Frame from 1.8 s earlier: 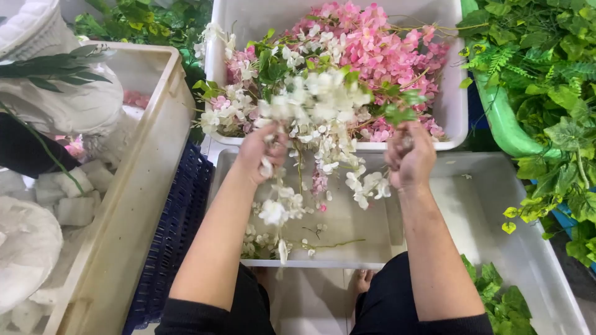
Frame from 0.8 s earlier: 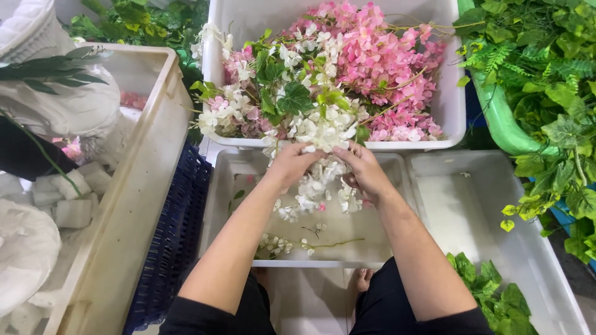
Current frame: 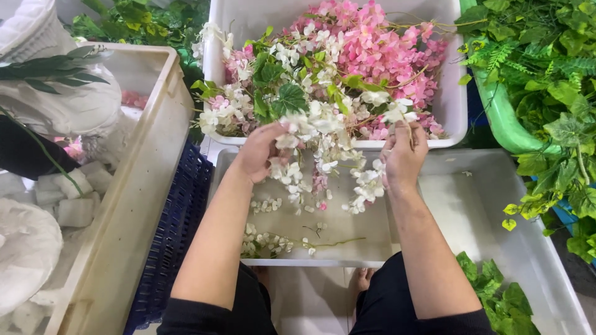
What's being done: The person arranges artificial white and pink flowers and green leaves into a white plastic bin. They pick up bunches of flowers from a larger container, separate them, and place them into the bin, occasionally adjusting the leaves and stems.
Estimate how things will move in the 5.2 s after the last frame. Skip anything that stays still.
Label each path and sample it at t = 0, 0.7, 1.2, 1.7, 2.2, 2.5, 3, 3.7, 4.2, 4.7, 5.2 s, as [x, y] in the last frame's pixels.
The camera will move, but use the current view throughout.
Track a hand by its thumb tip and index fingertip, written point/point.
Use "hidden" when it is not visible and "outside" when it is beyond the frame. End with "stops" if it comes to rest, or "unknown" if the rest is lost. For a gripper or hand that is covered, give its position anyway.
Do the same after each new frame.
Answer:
white wisteria sprig with light green leaves: [331, 126] [318, 148] [314, 149] [321, 181] [315, 190] [311, 190] [336, 177] [306, 194] [309, 191] [318, 182] [320, 169]
left hand: [289, 122]/[292, 129] [304, 129]/[309, 137] [309, 140]/[306, 129] [326, 181]/[332, 174] [331, 196]/[325, 185] [325, 150]/[322, 143] [314, 142]/[316, 145] [318, 149]/[320, 146] [324, 159]/[324, 151] [341, 194]/[328, 159] [313, 170]/[324, 151]
right hand: [405, 120]/[403, 127] [328, 155]/[321, 159] [327, 183]/[334, 195] [355, 138]/[350, 146] [347, 142]/[346, 145] [334, 153]/[336, 150] [348, 147]/[351, 143] [340, 149]/[346, 150] [340, 149]/[338, 155] [360, 134]/[357, 133] [368, 150]/[364, 125]

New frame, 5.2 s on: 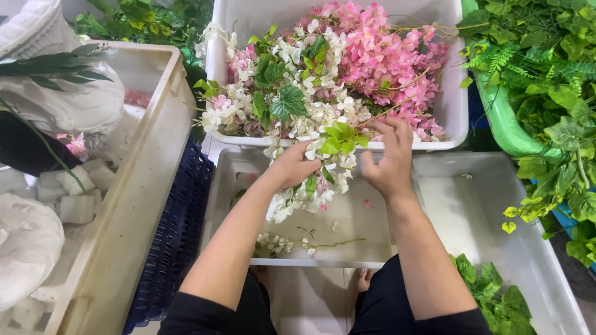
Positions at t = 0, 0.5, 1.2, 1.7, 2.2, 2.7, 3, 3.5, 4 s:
white wisteria sprig with light green leaves: [321, 167] [326, 148] [343, 121] [303, 113] [308, 110] [343, 95] [327, 105] [332, 106] [302, 149]
left hand: [314, 168]/[325, 149] [328, 159]/[312, 141] [316, 154]/[304, 137] [309, 122]/[297, 126] [324, 137]/[318, 121] [340, 210]/[329, 197] [325, 188]/[327, 176] [315, 195]/[310, 193] [329, 159]/[331, 146]
right hand: [370, 149]/[367, 124] [375, 138]/[378, 134] [379, 137]/[367, 143] [316, 163]/[329, 149] [328, 162]/[326, 181] [344, 143]/[330, 151] [330, 139]/[340, 172] [333, 139]/[344, 172] [334, 182]/[335, 170]

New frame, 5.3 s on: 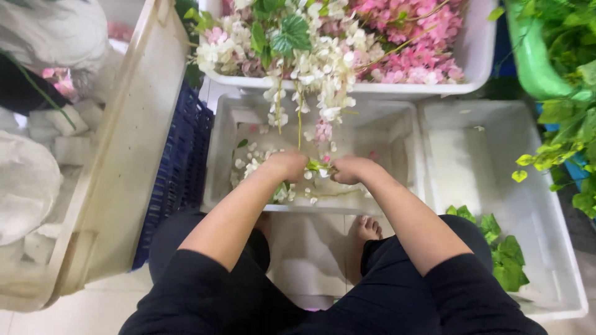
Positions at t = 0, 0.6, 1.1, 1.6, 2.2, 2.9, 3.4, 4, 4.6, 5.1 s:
white wisteria sprig with light green leaves: [298, 175] [286, 167] [291, 166] [290, 160] [286, 184] stops
green ivy sprig with broad leaves: [289, 34] [289, 34] [289, 34] [289, 34] [289, 34] [289, 34] outside outside outside outside
long white wisteria spray with leaves: hidden hidden hidden hidden hidden outside outside outside outside [341, 5]
left hand: [298, 176]/[295, 173] [282, 179]/[282, 178] [285, 177]/[278, 176] [288, 180]/[282, 184] [290, 114]/[301, 118] [321, 116]/[308, 127] [278, 76]/[293, 81] [264, 59]/[283, 63] [281, 81]/[291, 78] [315, 119]/[319, 112]
right hand: [336, 179]/[337, 175] [315, 187]/[315, 187] [316, 190]/[320, 188] [307, 185]/[316, 191] [311, 125]/[310, 132] [320, 99]/[317, 96] [326, 95]/[317, 81] [344, 90]/[340, 77] [339, 94]/[342, 82] [329, 77]/[323, 78]

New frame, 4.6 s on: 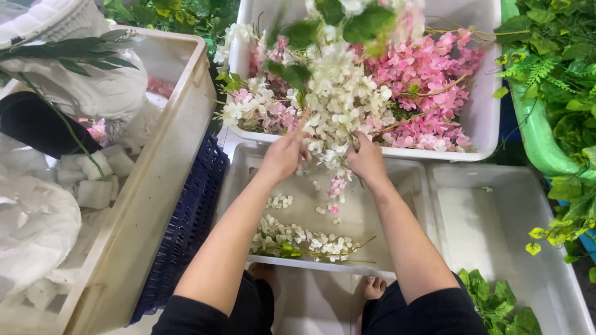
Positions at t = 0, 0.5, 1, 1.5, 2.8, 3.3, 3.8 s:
green ivy sprig with broad leaves: [335, 30] [346, 70] [316, 109] [304, 124] [278, 96] [315, 148] [346, 200]
long white wisteria spray with leaves: [340, 56] [353, 74] [316, 83] [319, 91] [341, 97] [340, 98] [350, 117]
left hand: [297, 135]/[305, 133] [326, 171]/[330, 163] [291, 137]/[299, 135] [282, 134]/[282, 137] [308, 142]/[303, 140] [331, 174]/[331, 173] [348, 208]/[335, 214]
right hand: [349, 146]/[352, 135] [340, 133]/[335, 134] [333, 155]/[336, 146] [357, 140]/[358, 138] [389, 125]/[397, 112] [383, 114]/[371, 124] [356, 147]/[359, 140]

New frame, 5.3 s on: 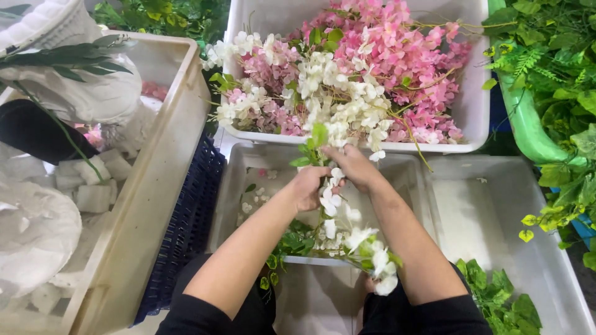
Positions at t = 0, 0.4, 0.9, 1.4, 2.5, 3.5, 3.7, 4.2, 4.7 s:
long white wisteria spray with leaves: [345, 200] [340, 201] [338, 178] [328, 190] [296, 167] [303, 184] [303, 179] [290, 162] [294, 166]
left hand: [332, 170]/[338, 176] [333, 176]/[337, 181] [315, 147]/[304, 142] [314, 151]/[312, 147] [264, 127]/[274, 115] [319, 136]/[337, 148] [317, 136]/[321, 135] [255, 116]/[267, 109] [255, 124]/[267, 112]
right hand: [329, 146]/[331, 158] [327, 147]/[336, 160] [331, 167]/[326, 164] [339, 143]/[339, 136] [353, 122]/[359, 123] [372, 127]/[378, 116] [375, 127]/[376, 122] [376, 133]/[378, 130] [366, 131]/[373, 117]

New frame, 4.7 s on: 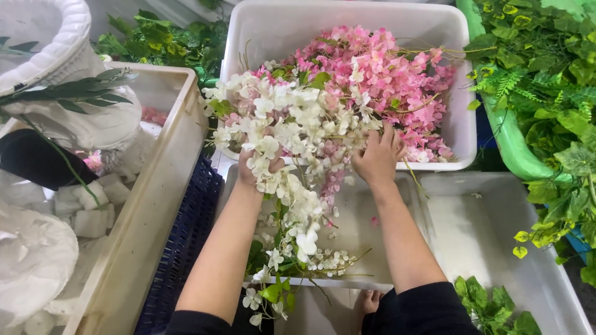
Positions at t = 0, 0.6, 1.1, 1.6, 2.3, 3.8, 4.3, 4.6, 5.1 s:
long white wisteria spray with leaves: [291, 186] [304, 185] [375, 186] [369, 155] [348, 170] [323, 218] [323, 232] [324, 231] [316, 231]
left hand: [252, 147]/[264, 135] [285, 136]/[290, 141] [323, 223]/[331, 212] [298, 174]/[304, 170] [296, 177]/[294, 176] [322, 197]/[315, 192] [321, 206]/[309, 204] [316, 203]/[310, 200] [311, 201]/[325, 171]
right hand: [359, 151]/[365, 137] [294, 192]/[292, 210] [426, 132]/[400, 139] [482, 137]/[467, 102] [420, 134]/[411, 134] [353, 159]/[351, 153] [345, 170]/[327, 163] [343, 171]/[351, 177] [350, 200]/[343, 200]

